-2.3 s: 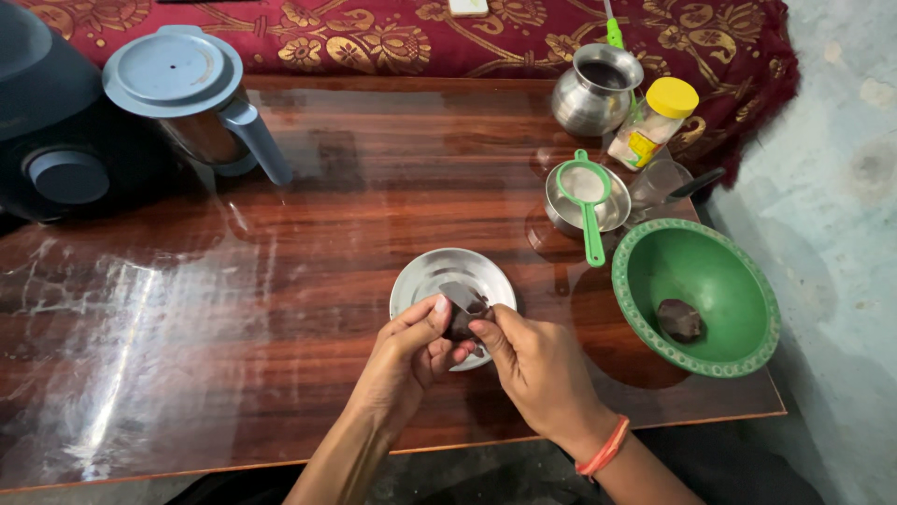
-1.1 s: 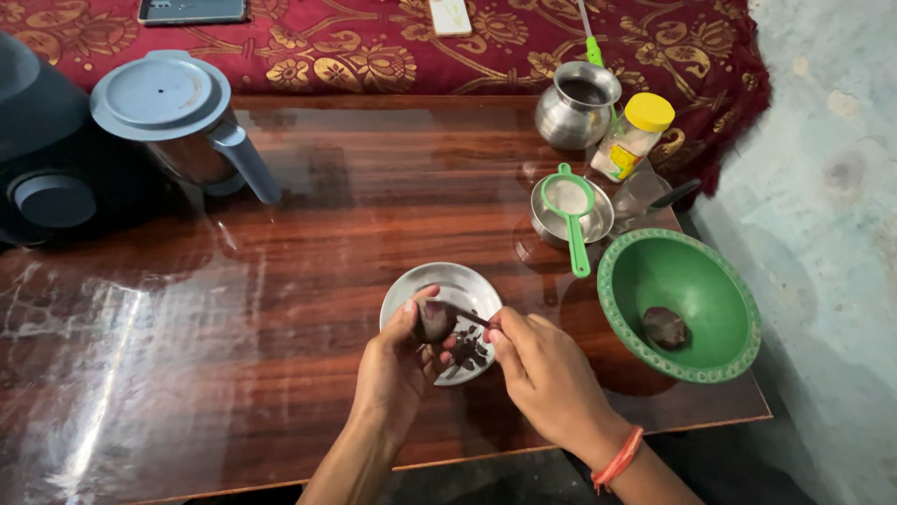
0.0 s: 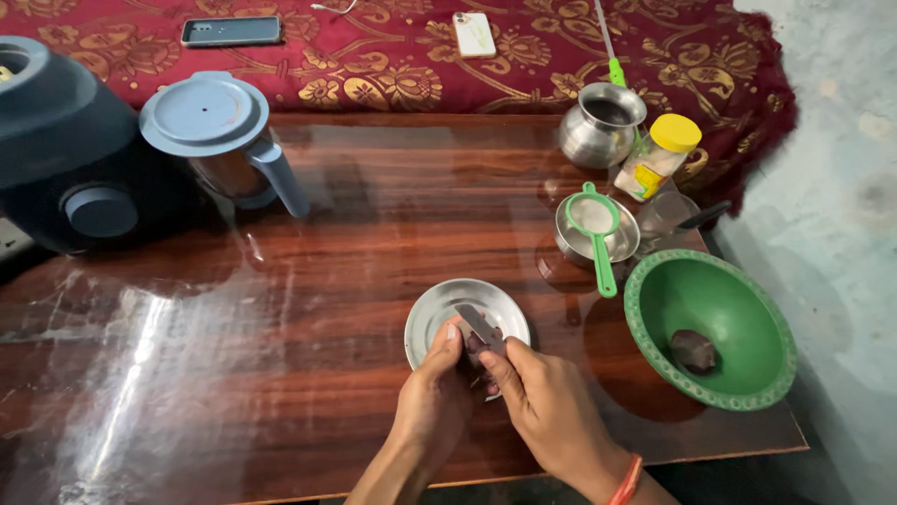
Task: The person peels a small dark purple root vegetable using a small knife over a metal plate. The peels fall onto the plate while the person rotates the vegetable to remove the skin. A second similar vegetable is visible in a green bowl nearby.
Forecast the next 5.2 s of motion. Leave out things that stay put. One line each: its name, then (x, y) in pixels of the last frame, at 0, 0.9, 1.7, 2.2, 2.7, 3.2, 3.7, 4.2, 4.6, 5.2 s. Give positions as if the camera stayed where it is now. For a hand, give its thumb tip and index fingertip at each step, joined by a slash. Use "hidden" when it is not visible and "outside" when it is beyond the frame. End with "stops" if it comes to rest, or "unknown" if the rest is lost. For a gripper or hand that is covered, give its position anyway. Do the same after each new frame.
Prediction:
dark purple beetroot: (472, 346) (474, 358) (477, 359) (471, 362) (472, 359) (470, 354) (435, 342) (452, 344) (469, 352) (468, 352)
small knife with red handle: (485, 331) (485, 340) (485, 341) (482, 343) (481, 343) (470, 351) (475, 349) (488, 330) (486, 337) (486, 338)
left hand: (450, 330)/(480, 320) (458, 334)/(479, 335) (454, 337)/(479, 328) (455, 335)/(476, 343) (457, 338)/(476, 339) (452, 338)/(473, 341) (413, 320)/(438, 327) (428, 322)/(461, 324) (446, 330)/(477, 332) (448, 329)/(477, 329)
right hand: (485, 357)/(505, 375) (483, 365)/(511, 377) (480, 372)/(511, 370) (479, 368)/(509, 377) (479, 365)/(503, 377) (472, 371)/(503, 386) (486, 378)/(522, 385) (509, 352)/(515, 356) (482, 363)/(510, 373) (483, 362)/(509, 373)

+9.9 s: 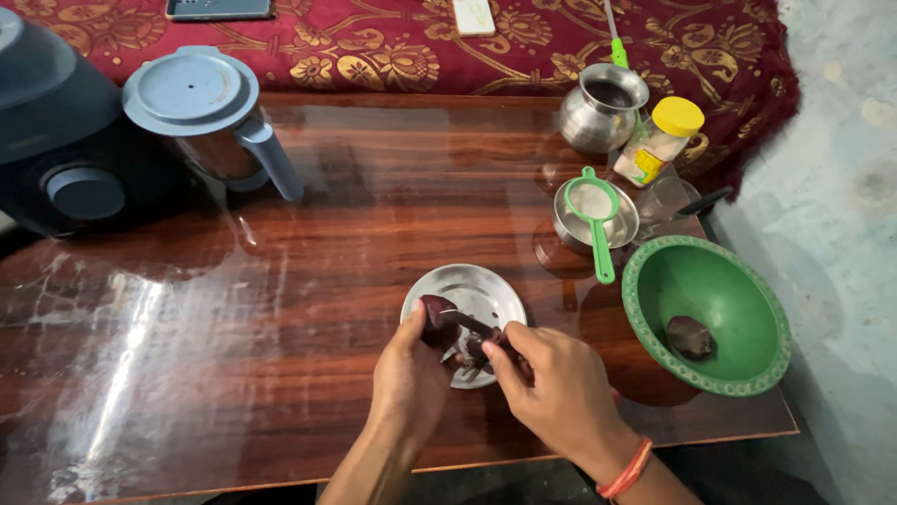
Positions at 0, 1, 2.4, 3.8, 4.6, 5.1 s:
dark purple beetroot: (437, 320) (466, 330) (469, 333) (468, 339) (458, 323) (449, 328)
small knife with red handle: (476, 327) (484, 317) (481, 319) (477, 320) (463, 335) (497, 299)
left hand: (414, 304)/(443, 301) (447, 312)/(466, 297) (449, 310)/(470, 304) (452, 319)/(458, 328) (429, 304)/(442, 297) (433, 306)/(451, 278)
right hand: (487, 348)/(511, 354) (481, 339)/(503, 347) (480, 340)/(498, 337) (480, 341)/(507, 347) (477, 353)/(502, 361) (511, 329)/(524, 336)

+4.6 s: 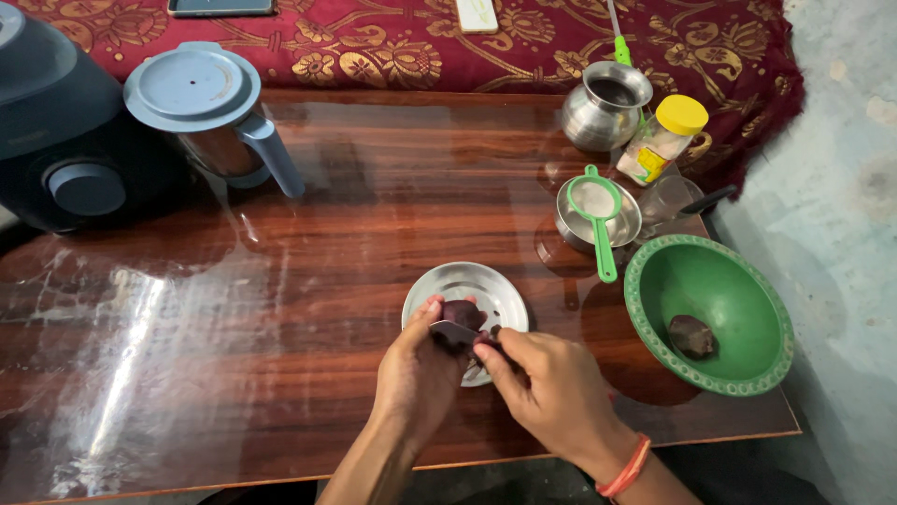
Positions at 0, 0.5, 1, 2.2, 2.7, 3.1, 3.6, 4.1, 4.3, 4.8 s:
dark purple beetroot: (460, 321) (451, 327) (468, 325) (472, 332) (469, 329) (470, 324) (468, 323) (446, 302) (448, 306) (475, 320)
small knife with red handle: (465, 334) (499, 297) (496, 308) (491, 322) (492, 317) (492, 315) (491, 312) (486, 320) (495, 311) (498, 309)
left hand: (430, 303)/(444, 295) (435, 304)/(453, 277) (479, 343)/(475, 294) (489, 358)/(487, 303) (485, 359)/(475, 298) (486, 351)/(475, 294) (486, 348)/(469, 296) (444, 308)/(447, 285) (438, 306)/(438, 281) (458, 315)/(473, 287)
right hand: (479, 352)/(504, 360) (513, 328)/(527, 335) (495, 344)/(509, 347) (490, 348)/(512, 359) (493, 345)/(511, 358) (493, 342)/(509, 357) (495, 338)/(505, 354) (492, 341)/(514, 353) (500, 339)/(519, 339) (490, 335)/(519, 344)

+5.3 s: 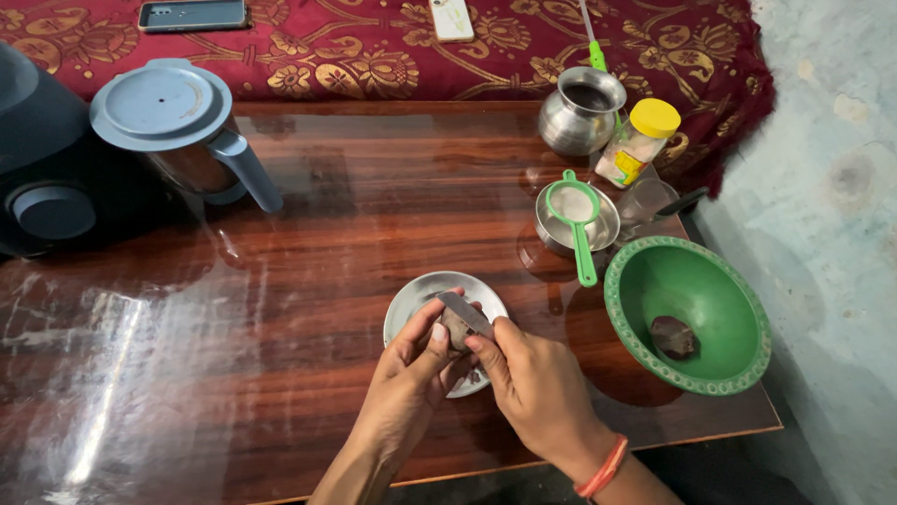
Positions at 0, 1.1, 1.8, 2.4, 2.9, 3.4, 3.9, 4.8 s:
dark purple beetroot: (460, 328) (460, 323) (462, 322) (460, 322) (457, 325) (440, 319) (440, 328) (457, 341)
small knife with red handle: (474, 318) (475, 313) (474, 316) (472, 315) (468, 317) (455, 333) (476, 307) (469, 323)
left hand: (441, 325)/(461, 294) (447, 327)/(450, 296) (446, 323)/(455, 294) (446, 326)/(448, 295) (444, 328)/(449, 301) (411, 316)/(424, 304) (441, 338)/(429, 300) (434, 321)/(460, 300)
right hand: (470, 340)/(496, 355) (470, 340)/(490, 343) (470, 337)/(490, 347) (471, 338)/(492, 347) (469, 337)/(489, 349) (466, 353)/(498, 363) (494, 329)/(509, 338) (456, 363)/(496, 361)

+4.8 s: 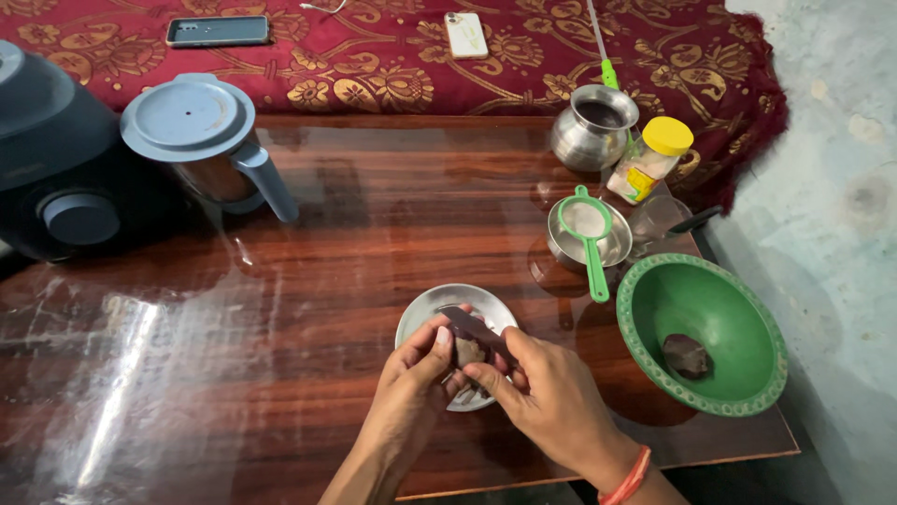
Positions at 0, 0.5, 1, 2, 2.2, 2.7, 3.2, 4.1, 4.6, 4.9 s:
small knife with red handle: (481, 331) (472, 337) (470, 340) (470, 344) (467, 343) (464, 345) (465, 340) (464, 347) (466, 337) (465, 339)
left hand: (446, 328)/(471, 308) (448, 331)/(476, 322) (441, 330)/(469, 322) stops
right hand: (467, 371)/(506, 369) (455, 384)/(499, 365) (457, 377)/(493, 367) (462, 373)/(493, 373) (455, 388)/(488, 369) (460, 378)/(488, 376) (458, 377)/(490, 368) (458, 374)/(490, 385) (462, 370)/(490, 364) (462, 371)/(487, 368)

